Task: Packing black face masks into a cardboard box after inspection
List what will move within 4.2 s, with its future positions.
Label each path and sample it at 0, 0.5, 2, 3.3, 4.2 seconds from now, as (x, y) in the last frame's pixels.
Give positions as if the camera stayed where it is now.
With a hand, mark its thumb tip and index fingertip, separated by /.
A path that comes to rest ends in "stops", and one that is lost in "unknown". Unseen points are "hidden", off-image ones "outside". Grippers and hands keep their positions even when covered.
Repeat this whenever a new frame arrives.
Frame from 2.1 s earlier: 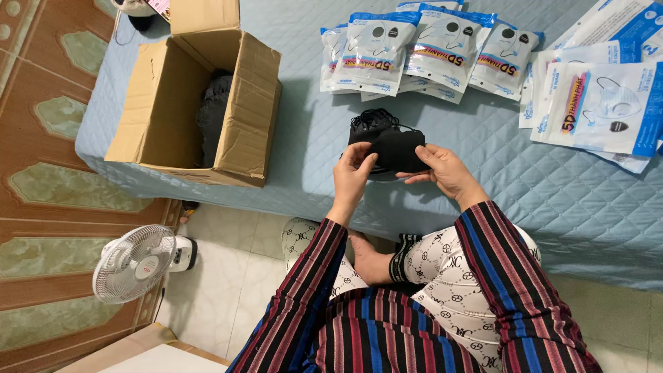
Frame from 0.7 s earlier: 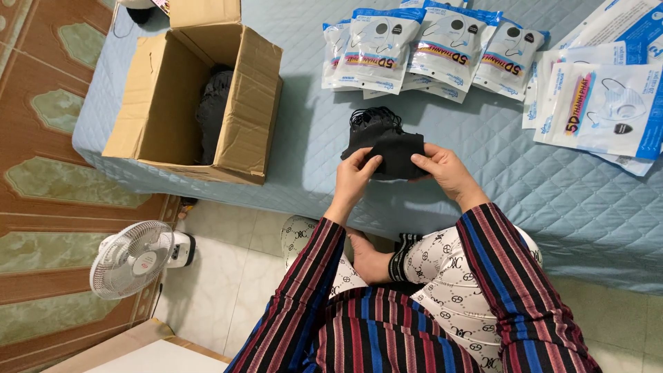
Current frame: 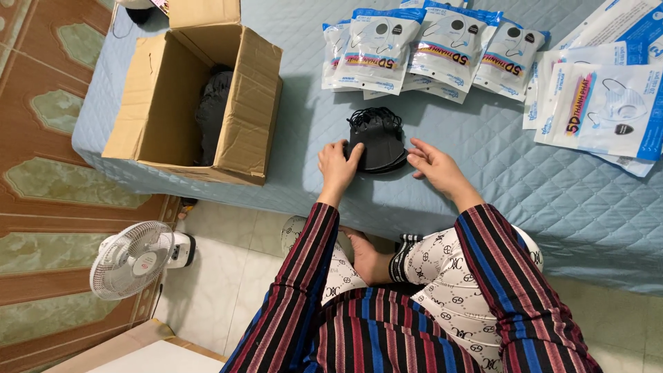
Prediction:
small stack of black face masks: (377, 147) (380, 159) (412, 160) (378, 190) (332, 193)
blue and white 5D mask pouch: (605, 109) (605, 109) (605, 109) (520, 131) (429, 134)
left hand: (362, 146)/(347, 143) (383, 158)/(364, 151) (388, 164)/(379, 157) (384, 169)/(376, 159) (385, 178)/(378, 163)
right hand: (409, 156)/(414, 139) (403, 166)/(410, 142) (427, 146)/(433, 127) (497, 167)/(499, 164) (424, 172)/(424, 164)

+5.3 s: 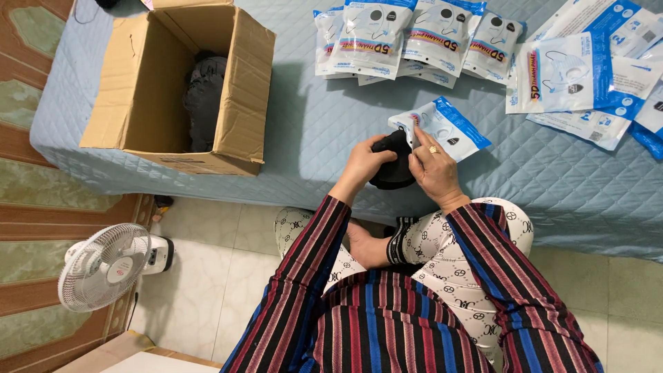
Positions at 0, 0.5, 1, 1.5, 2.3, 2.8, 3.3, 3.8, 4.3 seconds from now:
small stack of black face masks: (394, 162) (382, 154) (398, 156) (403, 145) (411, 143) (409, 168) hidden hidden hidden
blue and white 5D mask pouch: (441, 131) (433, 116) (446, 112) (457, 114) (446, 113) (446, 129) (419, 126) (419, 126) (433, 120)
left hand: (398, 153)/(390, 137) (386, 138)/(377, 132) (400, 156)/(392, 138) (386, 153)/(382, 131) (409, 157)/(403, 125) (413, 155)/(404, 139) (410, 142)/(405, 132) (421, 144)/(413, 131) (424, 139)/(422, 125)
right hand: (410, 153)/(415, 155) (402, 155)/(409, 156) (409, 148)/(417, 148) (439, 133)/(442, 138) (427, 139)/(430, 143) (416, 150)/(419, 153) (399, 166)/(402, 162) (429, 145)/(466, 126) (431, 137)/(472, 117)

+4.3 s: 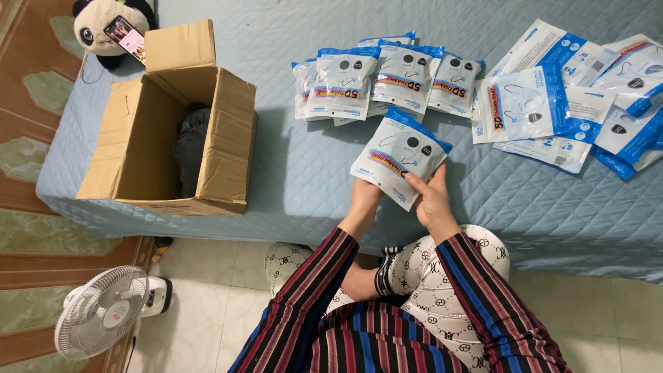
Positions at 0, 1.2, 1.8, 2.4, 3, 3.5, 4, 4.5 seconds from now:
blue and white 5D mask pouch: (402, 156) (394, 84) stops
thick bunch of black face masks: hidden hidden hidden hidden hidden hidden (174, 170) (128, 152)
left hand: (391, 176)/(389, 163) (383, 109)/(379, 116) (203, 104)/(212, 93) (177, 149)/(191, 128) (212, 147)/(221, 133) (200, 164)/(200, 135) (172, 182)/(164, 159) (131, 156)/(97, 142)
right hand: (403, 172)/(441, 151) (437, 159)/(447, 146) (385, 189)/(382, 174) (322, 233)/(310, 192) stops

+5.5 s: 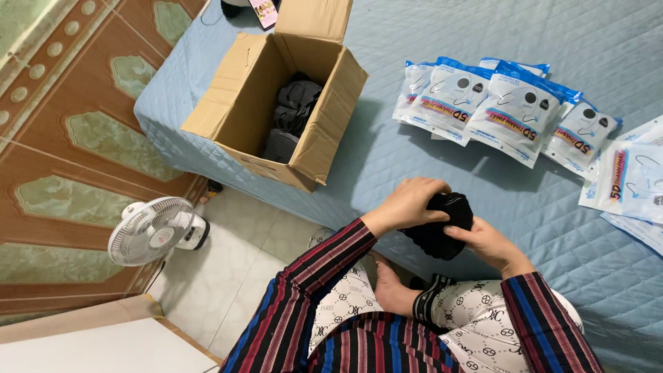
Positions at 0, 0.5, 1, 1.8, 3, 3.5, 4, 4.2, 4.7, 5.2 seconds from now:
thick bunch of black face masks: (439, 224) (477, 188) (463, 184) (481, 191) (476, 189) (478, 187) (478, 188) (497, 185) (500, 182) (480, 187)
black face mask: hidden hidden hidden hidden hidden (456, 187) (456, 188) (446, 183) (433, 190) (429, 199)
left hand: (449, 219)/(449, 191) (459, 205)/(447, 199) (444, 190)/(438, 186) (442, 191)/(429, 174) (429, 190)/(430, 180) (424, 185)/(425, 182) (423, 185)/(420, 183) (414, 181)/(412, 179) (408, 195)/(405, 191) (419, 186)/(424, 182)
right hand: (447, 231)/(440, 219) (473, 200)/(478, 192) (474, 205)/(458, 200) (491, 198)/(482, 192) (476, 207)/(480, 196) (475, 209)/(478, 196) (472, 209)/(476, 198) (485, 207)/(490, 197) (492, 207)/(500, 201) (473, 209)/(478, 197)

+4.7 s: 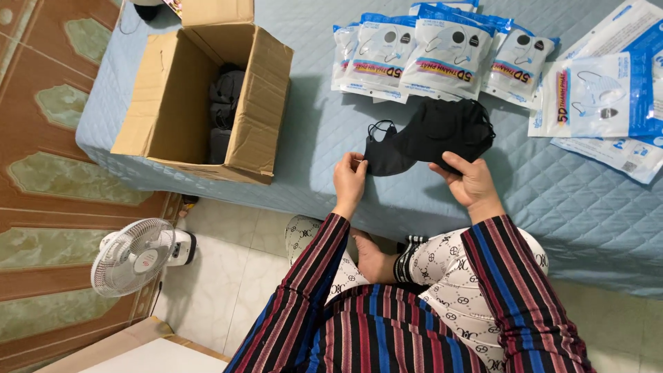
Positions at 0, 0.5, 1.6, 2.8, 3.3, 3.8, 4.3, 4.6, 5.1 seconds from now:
thick bunch of black face masks: (448, 131) (427, 140) (444, 139) (414, 159) (418, 154) (421, 141) (418, 142) stops
black face mask: hidden (403, 148) (387, 154) (361, 155) (361, 155) hidden hidden hidden hidden
left hand: (366, 163)/(361, 160) (368, 153)/(374, 148) (362, 163)/(361, 156) (388, 176)/(375, 153) (389, 183)/(380, 161) (377, 160)/(375, 149) (382, 158)/(377, 153) (373, 157)/(370, 152) (377, 159)/(371, 146)
right hand: (445, 157)/(451, 149) (425, 164)/(427, 151) (449, 144)/(442, 144) (432, 173)/(420, 166) (431, 168)/(425, 154) (428, 160)/(423, 145) (422, 158)/(418, 142) (422, 158)/(418, 142) (416, 161)/(412, 146)

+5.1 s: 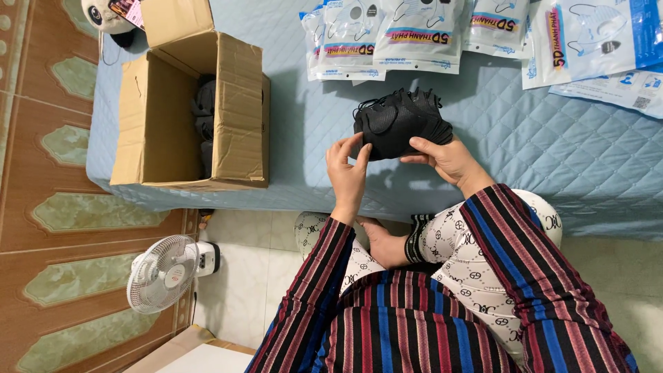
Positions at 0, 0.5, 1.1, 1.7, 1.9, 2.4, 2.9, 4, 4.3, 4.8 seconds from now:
thick bunch of black face masks: (408, 124) (426, 116) (422, 112) (435, 105) (436, 104) (407, 121) (426, 113) (419, 119) (426, 109) (421, 110)
black face mask: (385, 131) (372, 124) (370, 146) hidden hidden hidden hidden hidden hidden hidden
black face mask: hidden hidden hidden hidden hidden (397, 126) (380, 135) hidden hidden hidden
black face mask: hidden hidden hidden hidden hidden hidden hidden (380, 136) (370, 142) (370, 147)
left hand: (370, 146)/(361, 133) (358, 141)/(351, 137) (363, 144)/(347, 132) (354, 144)/(351, 136) (356, 154)/(352, 145) (377, 146)/(369, 132) (357, 149)/(349, 136) (357, 146)/(353, 138) (348, 152)/(343, 144) (351, 157)/(340, 145)
right hand: (411, 140)/(405, 125) (421, 132)/(420, 116) (429, 134)/(430, 122) (434, 125)/(434, 113) (438, 123)/(438, 112) (444, 116)/(410, 121) (426, 128)/(426, 114) (433, 119)/(420, 118) (447, 112)/(433, 110) (434, 123)/(434, 116)

